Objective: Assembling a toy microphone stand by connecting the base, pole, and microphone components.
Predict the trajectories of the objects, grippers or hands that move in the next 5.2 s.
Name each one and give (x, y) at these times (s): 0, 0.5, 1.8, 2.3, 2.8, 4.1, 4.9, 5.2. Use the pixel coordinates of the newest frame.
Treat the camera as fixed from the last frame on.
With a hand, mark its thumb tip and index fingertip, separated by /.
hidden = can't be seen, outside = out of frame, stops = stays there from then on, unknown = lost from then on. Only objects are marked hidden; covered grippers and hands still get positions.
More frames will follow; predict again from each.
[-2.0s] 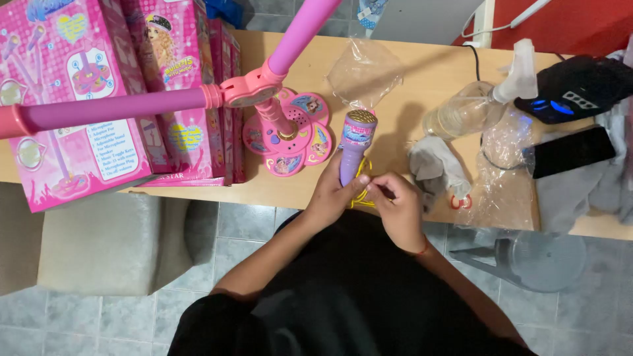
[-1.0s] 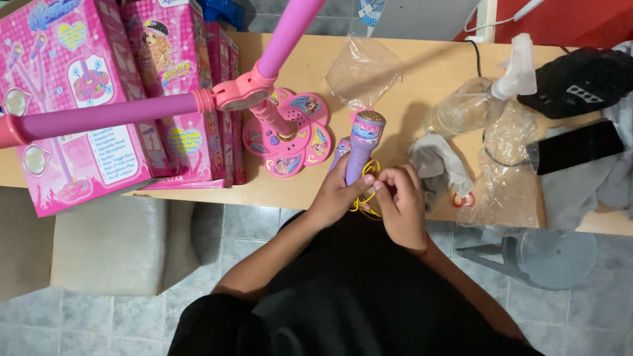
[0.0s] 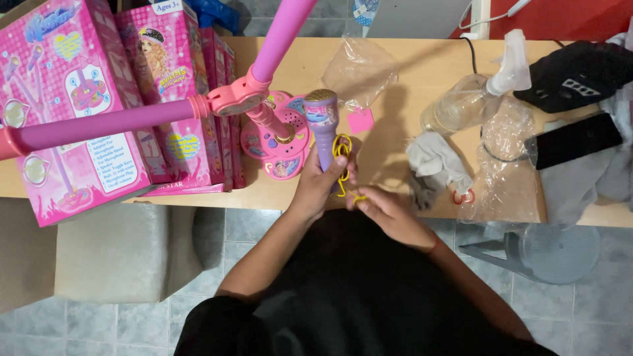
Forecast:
purple toy microphone: (322, 127) (332, 138) (326, 181) (365, 169) (363, 177) (411, 190) (426, 196) (421, 193)
yellow cable: (343, 170) (367, 193) (432, 211) (451, 227) (392, 213) (423, 231) (419, 244) (421, 236)
left hand: (344, 156)/(344, 143) (349, 168)/(344, 149) (330, 208)/(323, 187) (385, 201)/(376, 181) (400, 208)/(388, 188) (425, 224)/(425, 207) (423, 224)/(426, 218) (425, 227)/(423, 212)
right hand: (355, 201)/(349, 191) (415, 196)/(409, 185) (614, 174)/(612, 180) unknown

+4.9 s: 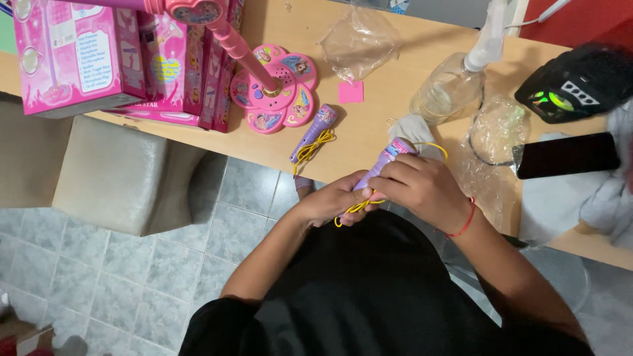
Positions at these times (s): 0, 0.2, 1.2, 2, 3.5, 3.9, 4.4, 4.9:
purple toy microphone: (384, 163) (378, 158) (360, 137) (322, 125) (358, 142) (348, 137) (369, 148) (356, 140)
yellow cable: (361, 205) (365, 197) (376, 181) (348, 167) (367, 181) (360, 173) (371, 184) (373, 179)
left hand: (373, 188)/(380, 187) (373, 190)/(378, 179) (367, 174)/(368, 156) (348, 154)/(346, 142) (368, 177)/(365, 153) (359, 167)/(355, 146) (375, 189)/(377, 158) (368, 177)/(367, 151)
right hand: (368, 192)/(375, 182) (374, 185)/(379, 178) (378, 178)/(375, 190) (358, 195)/(357, 179) (374, 164)/(378, 162) (366, 172)/(374, 170) (370, 170)/(382, 155) (396, 157)/(390, 147)

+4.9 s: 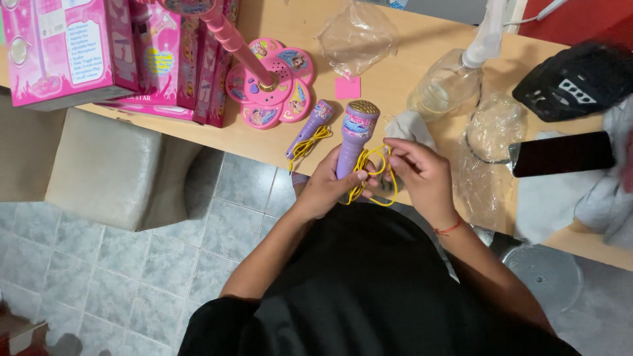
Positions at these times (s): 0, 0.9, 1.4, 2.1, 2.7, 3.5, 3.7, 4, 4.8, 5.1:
purple toy microphone: (354, 136) (348, 135) (349, 137) (306, 141) (311, 118) (286, 94) (277, 88) (279, 87) (286, 84) (299, 93)
yellow cable: (371, 176) (363, 165) (359, 171) (340, 156) (334, 145) (300, 125) (294, 118) (290, 120) (284, 113) (283, 120)
left hand: (366, 174)/(366, 148) (367, 165)/(358, 146) (364, 168)/(358, 152) (348, 158)/(349, 155) (333, 148)/(333, 135) (304, 126)/(301, 107) (296, 119)/(296, 101) (293, 128)/(294, 100) (293, 125)/(299, 99) (299, 134)/(309, 115)
right hand: (394, 154)/(389, 144) (366, 169)/(367, 177) (373, 161)/(374, 168) (346, 177)/(344, 172) (344, 154)/(350, 150) (291, 147)/(302, 141) (290, 139)/(296, 135) (300, 135)/(304, 131) (277, 109)/(285, 105) (280, 100)/(281, 87)

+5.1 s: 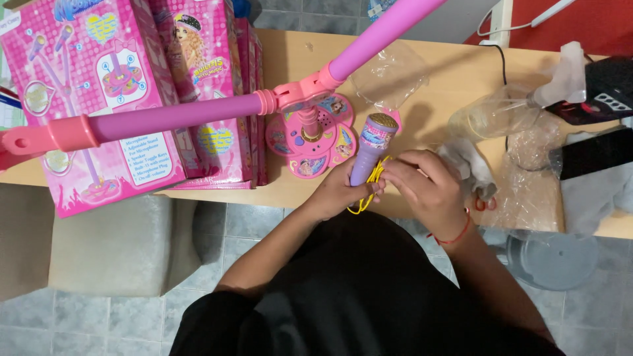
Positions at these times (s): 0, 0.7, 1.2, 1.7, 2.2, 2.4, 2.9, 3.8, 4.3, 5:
purple toy microphone: (371, 147) (377, 156) (378, 157) (387, 157) (375, 147) (378, 149) (371, 148) (368, 146) (354, 150) (350, 184)
yellow cable: (372, 182) (376, 189) (377, 188) (381, 196) (387, 185) (387, 185) (384, 185) (399, 178) (418, 172) (427, 175)
left hand: (380, 188)/(384, 167) (385, 196)/(390, 173) (381, 193)/(372, 159) (393, 188)/(379, 153) (388, 171)/(374, 152) (386, 177)/(374, 155) (391, 180)/(376, 159) (371, 175)/(370, 158) (364, 176)/(361, 169) (350, 206)/(345, 198)
right hand: (381, 169)/(385, 158) (394, 167)/(401, 155) (392, 167)/(380, 166) (390, 167)/(386, 156) (397, 160)/(395, 151) (398, 158)/(396, 149) (398, 159)/(396, 151) (415, 154)/(412, 142) (441, 146)/(430, 133) (451, 149)/(438, 131)

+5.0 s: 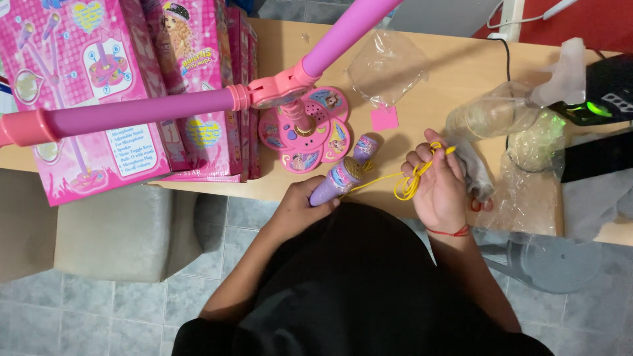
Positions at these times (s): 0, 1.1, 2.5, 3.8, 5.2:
purple toy microphone: (336, 182) (364, 155) (367, 144) (353, 141) (326, 161)
yellow cable: (414, 176) (380, 183) (366, 172) (367, 153) (346, 167)
left hand: (335, 204)/(331, 196) (376, 176)/(368, 163) (367, 172)/(362, 166) (371, 166)/(370, 161) (343, 179)/(340, 172)
right hand: (439, 150)/(427, 130) (391, 155)/(385, 144) (369, 148)/(361, 137) (367, 167)/(362, 157) (350, 164)/(344, 162)

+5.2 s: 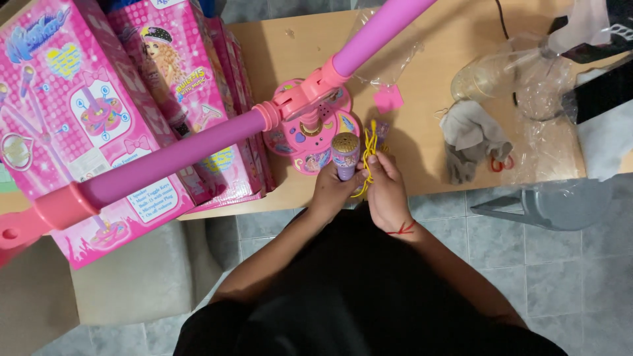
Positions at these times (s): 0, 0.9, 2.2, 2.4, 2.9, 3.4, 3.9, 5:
purple toy microphone: (345, 156) (365, 151) (445, 171) (452, 168) (438, 163) (447, 167) (449, 162) (457, 163)
yellow cable: (369, 158) (386, 164) (444, 174) (459, 174) (462, 169) (463, 172) (465, 164) (473, 172)
left hand: (367, 170)/(362, 164) (388, 168)/(384, 170) (472, 189)/(464, 190) (481, 186)/(472, 190) (459, 183)/(453, 183) (470, 188)/(461, 185) (467, 177)/(449, 173) (491, 186)/(470, 166)
right hand: (372, 155)/(365, 154) (391, 152)/(383, 151) (421, 161)/(423, 160) (439, 165)/(443, 167) (467, 183)/(456, 167) (462, 174)/(458, 166) (462, 171)/(460, 166) (460, 166)/(457, 159)

